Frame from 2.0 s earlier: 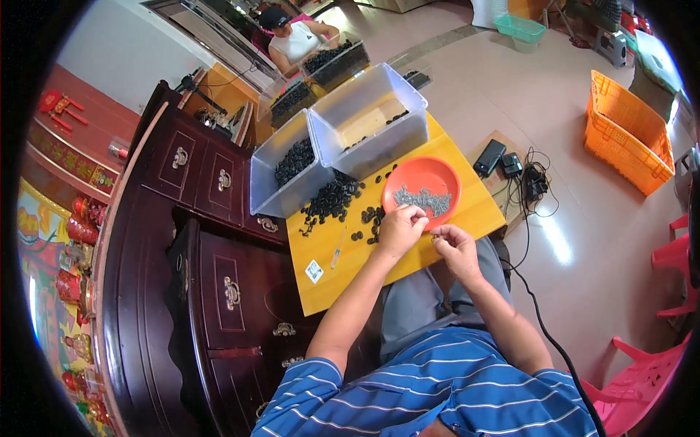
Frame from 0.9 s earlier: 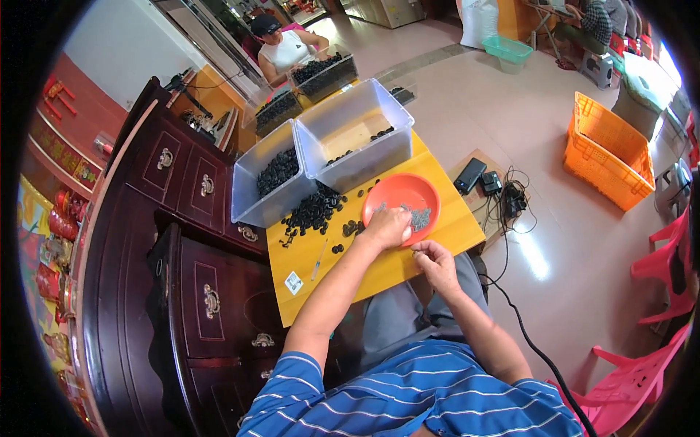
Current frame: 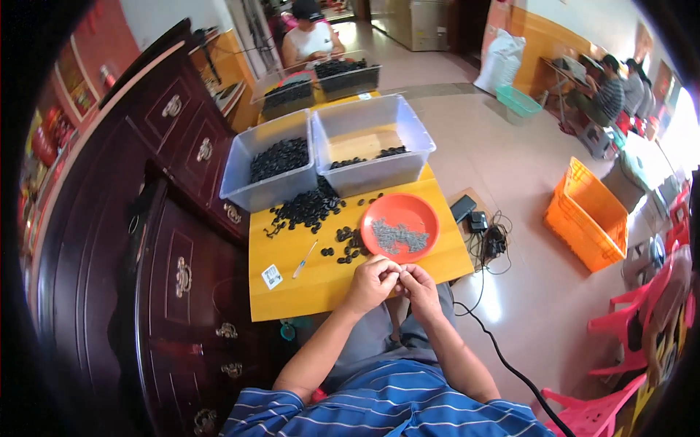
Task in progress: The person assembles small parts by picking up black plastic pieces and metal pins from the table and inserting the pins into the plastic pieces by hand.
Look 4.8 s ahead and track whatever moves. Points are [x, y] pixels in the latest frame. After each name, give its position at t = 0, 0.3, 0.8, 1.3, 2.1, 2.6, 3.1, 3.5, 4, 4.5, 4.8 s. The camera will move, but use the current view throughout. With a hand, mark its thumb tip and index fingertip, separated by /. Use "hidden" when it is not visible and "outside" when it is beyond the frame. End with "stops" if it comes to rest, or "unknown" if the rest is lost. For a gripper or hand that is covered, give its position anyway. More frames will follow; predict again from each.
left hand: [395, 272]/[397, 271] [383, 276]/[386, 274] [366, 276]/[364, 266] [365, 280]/[364, 270] [366, 279]/[366, 272] [375, 279]/[375, 267] [378, 281]/[380, 264] [378, 276]/[380, 260] [376, 281]/[379, 264] [368, 275]/[369, 261] [368, 259]/[369, 251]
right hand: [402, 272]/[397, 271] [392, 275]/[393, 272] [383, 279]/[382, 276] [381, 282]/[381, 276] [380, 283]/[381, 280] [385, 282]/[384, 275] [386, 284]/[384, 280] [388, 278]/[387, 275] [384, 282]/[385, 277] [389, 280]/[389, 275] [393, 277]/[393, 272]

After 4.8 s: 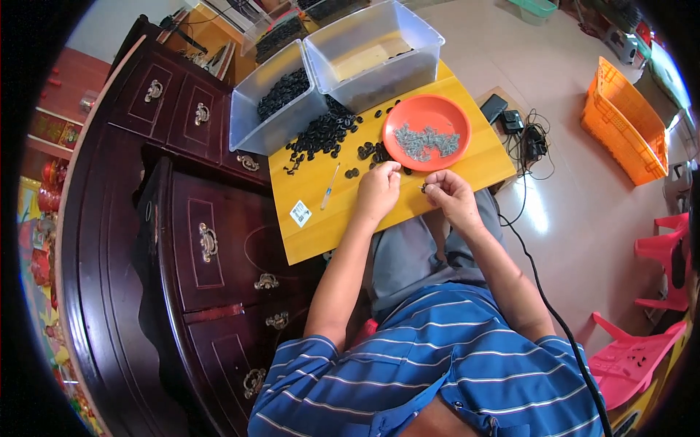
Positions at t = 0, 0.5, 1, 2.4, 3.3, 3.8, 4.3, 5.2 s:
left hand: [398, 172]/[398, 163] [391, 174]/[390, 163] [395, 173]/[394, 167] [407, 190]/[407, 176] [410, 186]/[410, 172] [412, 187]/[412, 173] [412, 183]/[413, 168] [415, 191]/[416, 175]

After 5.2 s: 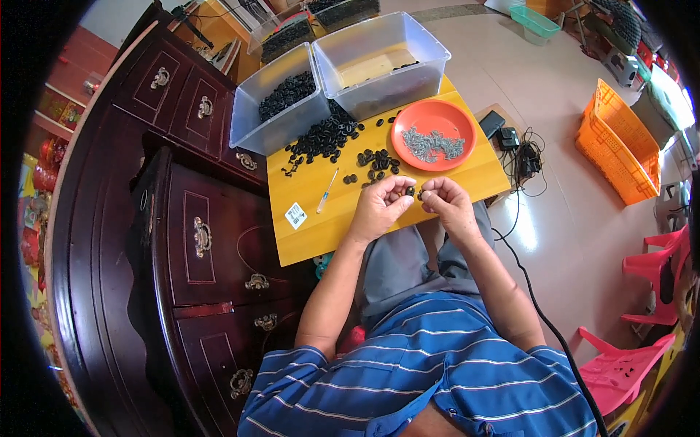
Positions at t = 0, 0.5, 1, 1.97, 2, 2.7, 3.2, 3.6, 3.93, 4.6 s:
black plastic piece: [421, 197] [418, 201] [420, 198] hidden hidden [395, 184] [395, 186] [399, 199] [408, 210] [412, 208]
black oval plastic cap: [410, 191] [412, 198] [417, 196] hidden hidden [394, 184] [394, 187] [398, 200] [406, 210] [411, 208]
left hand: [411, 201]/[413, 185] [413, 205]/[416, 191] [417, 203]/[421, 190] [403, 190]/[404, 174] [403, 190]/[405, 174] [399, 189]/[396, 172] [395, 191]/[393, 177] [400, 208]/[399, 192] [411, 219]/[408, 200] [409, 216]/[412, 196]

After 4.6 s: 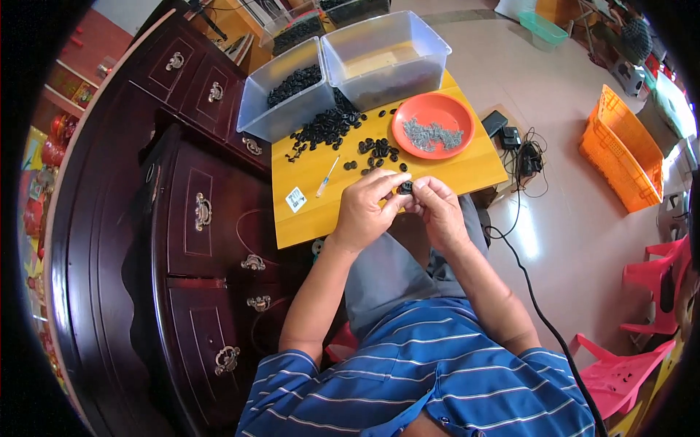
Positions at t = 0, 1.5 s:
left hand: [403, 195]/[407, 176] [397, 199]/[391, 205]

